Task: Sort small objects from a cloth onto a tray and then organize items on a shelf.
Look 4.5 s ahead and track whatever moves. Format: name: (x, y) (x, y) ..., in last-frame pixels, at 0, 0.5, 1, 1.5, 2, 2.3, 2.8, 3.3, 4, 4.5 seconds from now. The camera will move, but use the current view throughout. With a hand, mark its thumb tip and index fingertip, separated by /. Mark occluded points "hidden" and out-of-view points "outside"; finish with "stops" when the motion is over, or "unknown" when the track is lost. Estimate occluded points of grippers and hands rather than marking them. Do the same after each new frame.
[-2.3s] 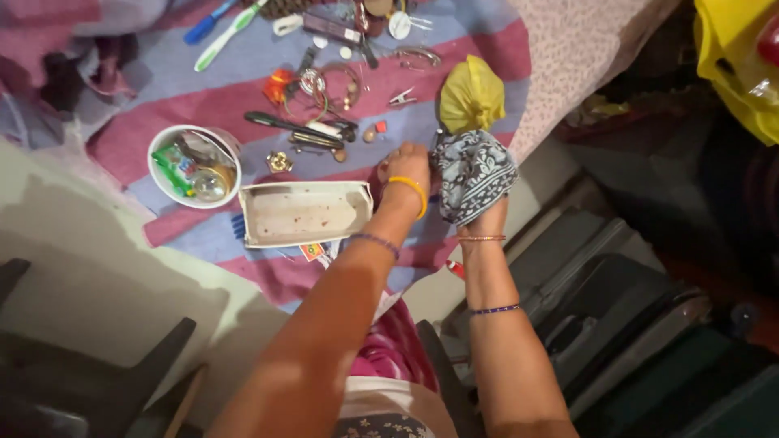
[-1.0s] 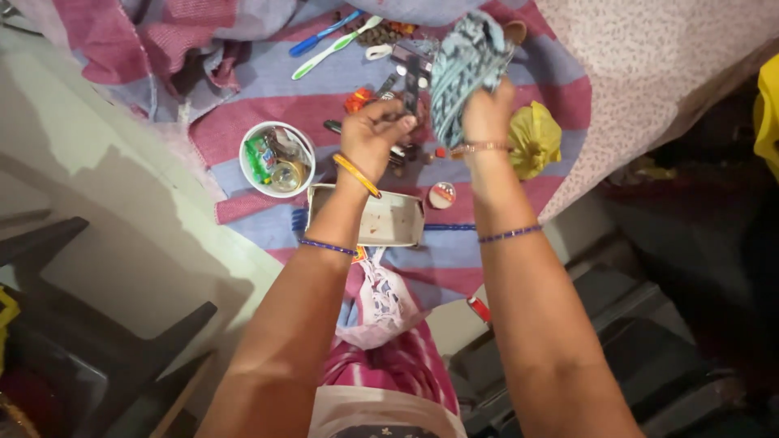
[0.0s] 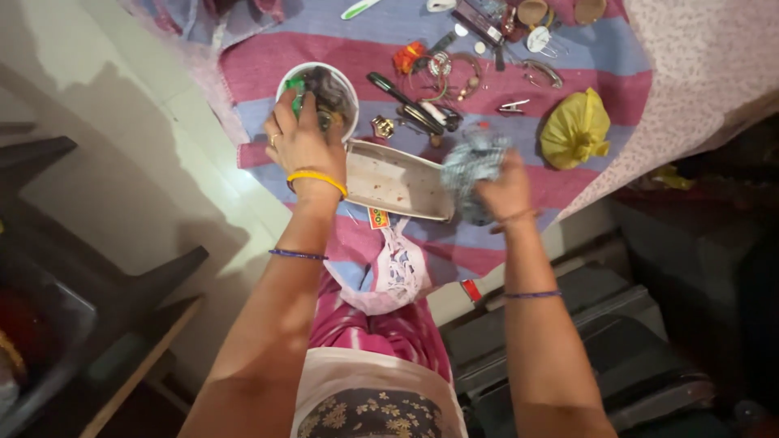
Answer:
blue and black patterned cloth: (472, 168) (439, 189) (459, 202) (458, 171) (427, 174) (428, 171) (472, 168) (519, 171) (491, 156) (544, 210)
slim maroon cosmetic box: (478, 22) (478, 22) (478, 22) (478, 22) (478, 22) (478, 22) (484, 31) (480, 42) (449, 149) (542, 148)
dark curved hair clip: (444, 41) (446, 40) (428, 81) (415, 151) (295, 113) (313, 84) (317, 101) stops
rectangular white tray: (397, 183) (409, 198) (411, 196) (411, 196) (387, 186) (386, 183) (402, 193) stops
left hand: (340, 127)/(314, 98) (433, 59)/(444, 29) (442, 89)/(434, 77) (416, 159)/(422, 144) (303, 121)/(296, 107) (343, 123)/(337, 111) (453, 44)/(479, 9) (463, 66)/(462, 45) (458, 170)/(471, 157) (505, 184)/(518, 171)
right hand: (479, 178)/(485, 156) (455, 190)/(448, 171) (466, 198)/(474, 186) (475, 191)/(466, 157) (442, 190)/(437, 154) (442, 187)/(441, 149) (476, 187)/(492, 154) (520, 195)/(541, 164) (490, 181)/(502, 149) (522, 220)/(538, 196)

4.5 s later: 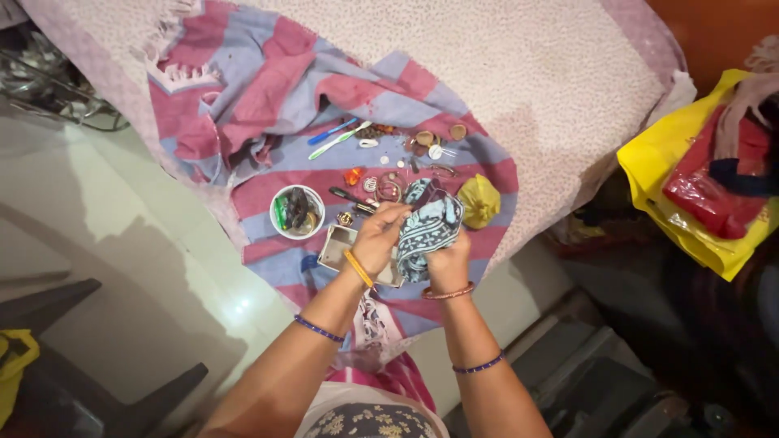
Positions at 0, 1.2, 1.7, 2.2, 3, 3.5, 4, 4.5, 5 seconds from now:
blue and black patterned cloth: (430, 226) (518, 196) (431, 240) (372, 267) (369, 252) (423, 262) (531, 400) outside outside
round white plastic tub: (297, 212) (297, 212) (297, 212) (297, 212) (306, 204) (380, 227) (492, 337) outside outside
slim maroon cosmetic box: (426, 197) (440, 205) (417, 198) (318, 249) (279, 224) (336, 223) (436, 291) outside outside
left hand: (407, 218)/(415, 211) (435, 196)/(448, 205) (414, 203)/(423, 199) (325, 233)/(317, 248) (298, 222)/(293, 223) (351, 237)/(350, 237) (451, 322)/(447, 319) outside outside
right hand: (419, 235)/(425, 220) (513, 207)/(514, 178) (423, 258)/(422, 233) (371, 254)/(377, 243) (374, 243)/(379, 239) (400, 271)/(402, 245) (495, 404)/(509, 392) outside outside

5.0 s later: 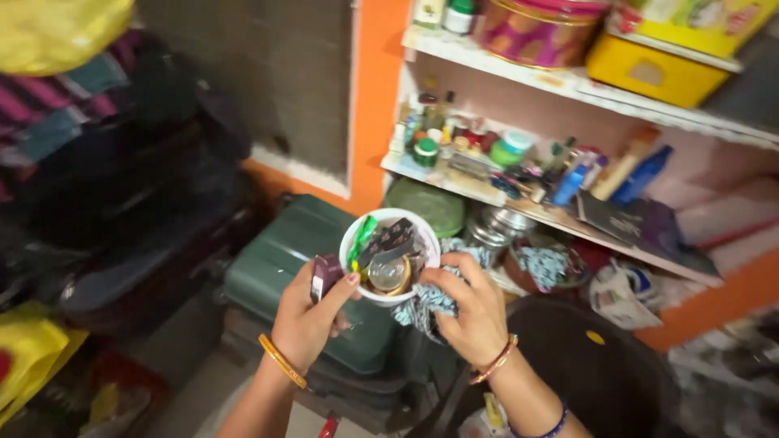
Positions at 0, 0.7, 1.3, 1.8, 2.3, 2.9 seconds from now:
blue and black patterned cloth: (436, 298) (536, 270) (600, 34) outside (549, 69) (511, 160)
round white plastic tub: (389, 254) (504, 198) outside outside hidden hidden
slim maroon cosmetic box: (324, 277) (441, 213) (505, 2) (487, 36) (472, 53) (507, 123)
left hand: (351, 278)/(348, 276) (464, 225)/(463, 204) outside (506, 32)/(499, 18) (481, 43)/(482, 38) (502, 112)/(496, 104)
right hand: (443, 307)/(426, 278) (534, 256)/(546, 233) (615, 3)/outside outside unknown

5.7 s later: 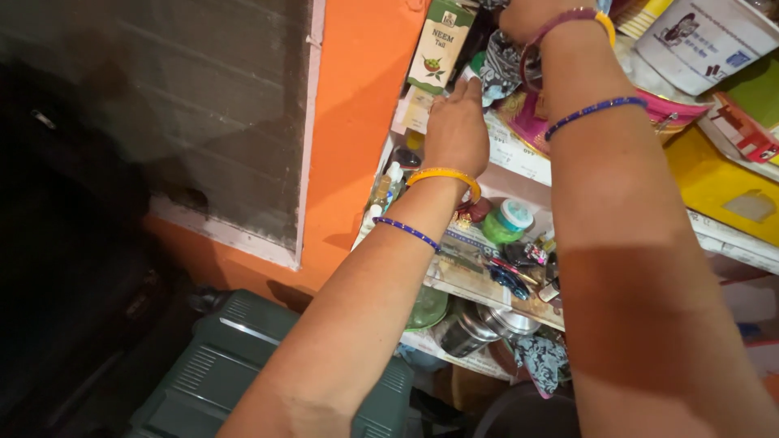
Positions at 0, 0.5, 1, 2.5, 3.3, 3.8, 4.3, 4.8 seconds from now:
blue and black patterned cloth: hidden hidden (500, 86) (448, 358) outside outside outside outside
left hand: (467, 120)/(473, 80) (468, 112)/(471, 78) (474, 127)/(476, 114) (436, 361)/(433, 332) outside outside outside outside

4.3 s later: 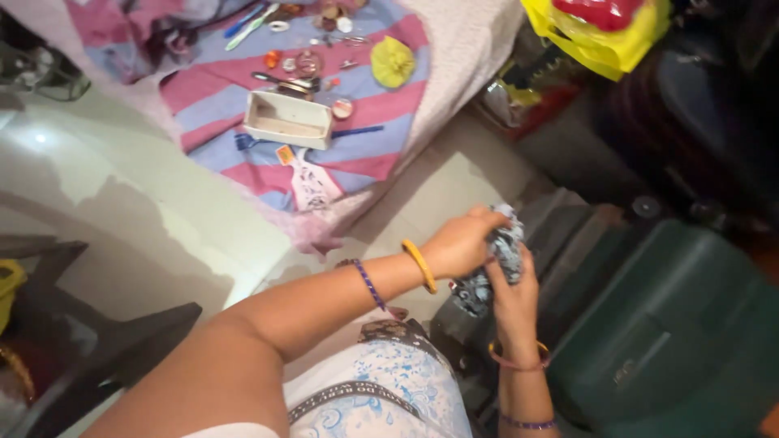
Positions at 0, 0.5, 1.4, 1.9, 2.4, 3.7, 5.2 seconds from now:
blue and black patterned cloth: (497, 258) (394, 223) (739, 372) (671, 428) (677, 386) (677, 430) outside
left hand: (495, 254)/(511, 225) (389, 195)/(390, 178) (566, 272)/(571, 259) (638, 386)/(664, 376) (628, 398)/(657, 388) (602, 382)/(649, 380) outside
right hand: (496, 256)/(509, 238) (397, 207)/(407, 187) (665, 352)/(709, 349) outside/(669, 432) (640, 385)/(659, 368) outside outside

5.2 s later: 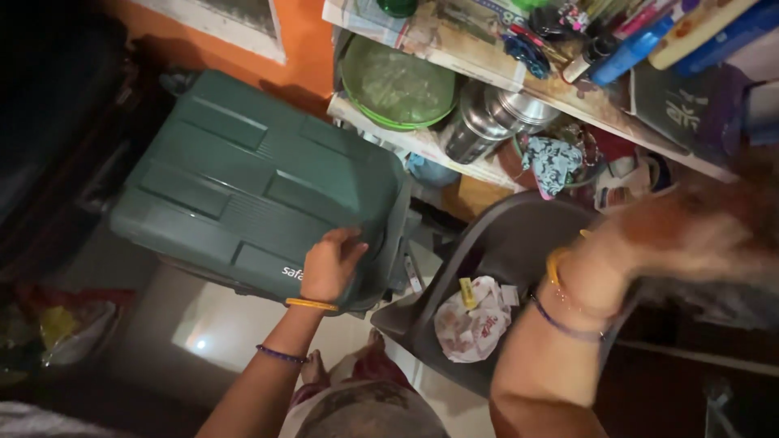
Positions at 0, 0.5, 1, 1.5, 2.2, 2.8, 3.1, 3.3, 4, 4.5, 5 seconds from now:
blue and black patterned cloth: (718, 286) (437, 171) (491, 59) (472, 159) (599, 124) (613, 36) (452, 64) outside outside (438, 91) outside
left hand: (364, 246)/(357, 232) (371, 240)/(363, 230) (413, 192)/(398, 164) (447, 181)/(439, 140) (547, 172)/(542, 133) (459, 160)/(444, 127) (413, 143)/(399, 113) (396, 112)/(383, 83) (384, 60)/(366, 22) (393, 80)/(385, 45) (497, 102)/(499, 67)
right hand: (530, 164)/(548, 133) (477, 160)/(461, 131) (476, 130)/(468, 110) (477, 191)/(484, 146) (618, 156)/(645, 133) (565, 94)/(573, 83) (496, 77)/(483, 27) outside (524, 6)/outside (494, 93)/(495, 71) (665, 161)/(682, 139)

